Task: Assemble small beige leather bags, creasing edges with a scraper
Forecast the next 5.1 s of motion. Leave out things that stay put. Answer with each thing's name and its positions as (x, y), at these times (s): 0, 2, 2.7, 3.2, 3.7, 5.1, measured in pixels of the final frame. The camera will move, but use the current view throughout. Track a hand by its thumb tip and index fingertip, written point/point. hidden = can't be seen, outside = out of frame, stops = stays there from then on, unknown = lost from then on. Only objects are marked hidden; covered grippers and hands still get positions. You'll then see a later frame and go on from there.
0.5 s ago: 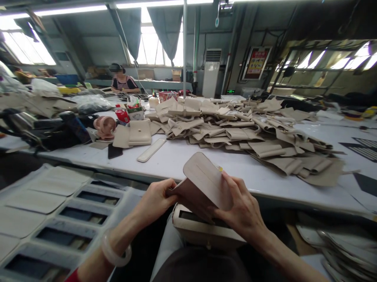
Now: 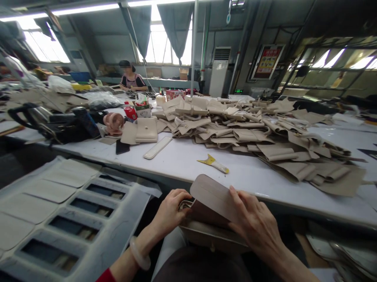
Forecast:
cream oblong base panel with attached brown lining: (216, 200) (215, 220) (212, 216) (215, 219) (218, 221) (219, 224)
small beige leather bag body with handle: (211, 235) (209, 232) (207, 228) (209, 230) (212, 231) (214, 230)
left hand: (187, 210)/(190, 203) (177, 206)/(192, 207) unknown
right hand: (234, 216)/(231, 190) (194, 223)/(185, 218) (195, 222)/(185, 219) (195, 222)/(184, 219) (199, 221)/(184, 215) (197, 225)/(181, 217)

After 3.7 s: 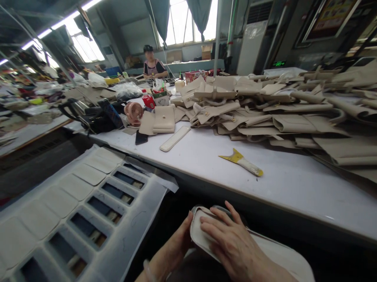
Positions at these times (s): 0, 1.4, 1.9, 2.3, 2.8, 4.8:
cream oblong base panel with attached brown lining: (246, 250) (249, 256) (250, 252) (252, 249) (246, 248) (256, 250)
small beige leather bag body with handle: (237, 265) (240, 267) (242, 261) (246, 262) (242, 259) (251, 251)
left hand: (191, 213)/(208, 217) (195, 218)/(207, 216) (199, 218)/(205, 209) (201, 217)/(207, 208) (200, 217)/(205, 208) outside
right hand: (219, 244)/(198, 231) (216, 249)/(195, 234) (213, 252)/(195, 235) (221, 245)/(200, 226) (211, 217)/(205, 211) unknown

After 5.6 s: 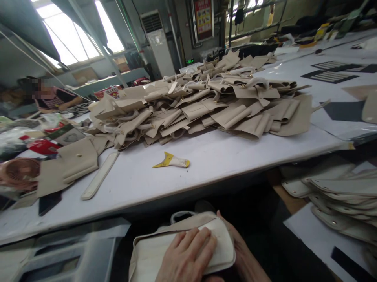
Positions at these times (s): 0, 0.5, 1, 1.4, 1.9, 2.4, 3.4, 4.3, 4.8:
cream oblong base panel with attached brown lining: (184, 252) (184, 251) (180, 255) (175, 257) (172, 254) (165, 259) (167, 256) (168, 257) (174, 263)
small beige leather bag body with handle: (180, 251) (182, 246) (179, 252) (175, 255) (172, 257) (167, 265) (169, 266) (171, 269) (172, 272)
left hand: outside/(216, 239) (222, 274)/(215, 237) outside/(214, 240) outside/(215, 244) outside/(212, 257) outside/(213, 257) (216, 252)/(217, 247) (212, 260)/(224, 266) (207, 234)/(221, 233)

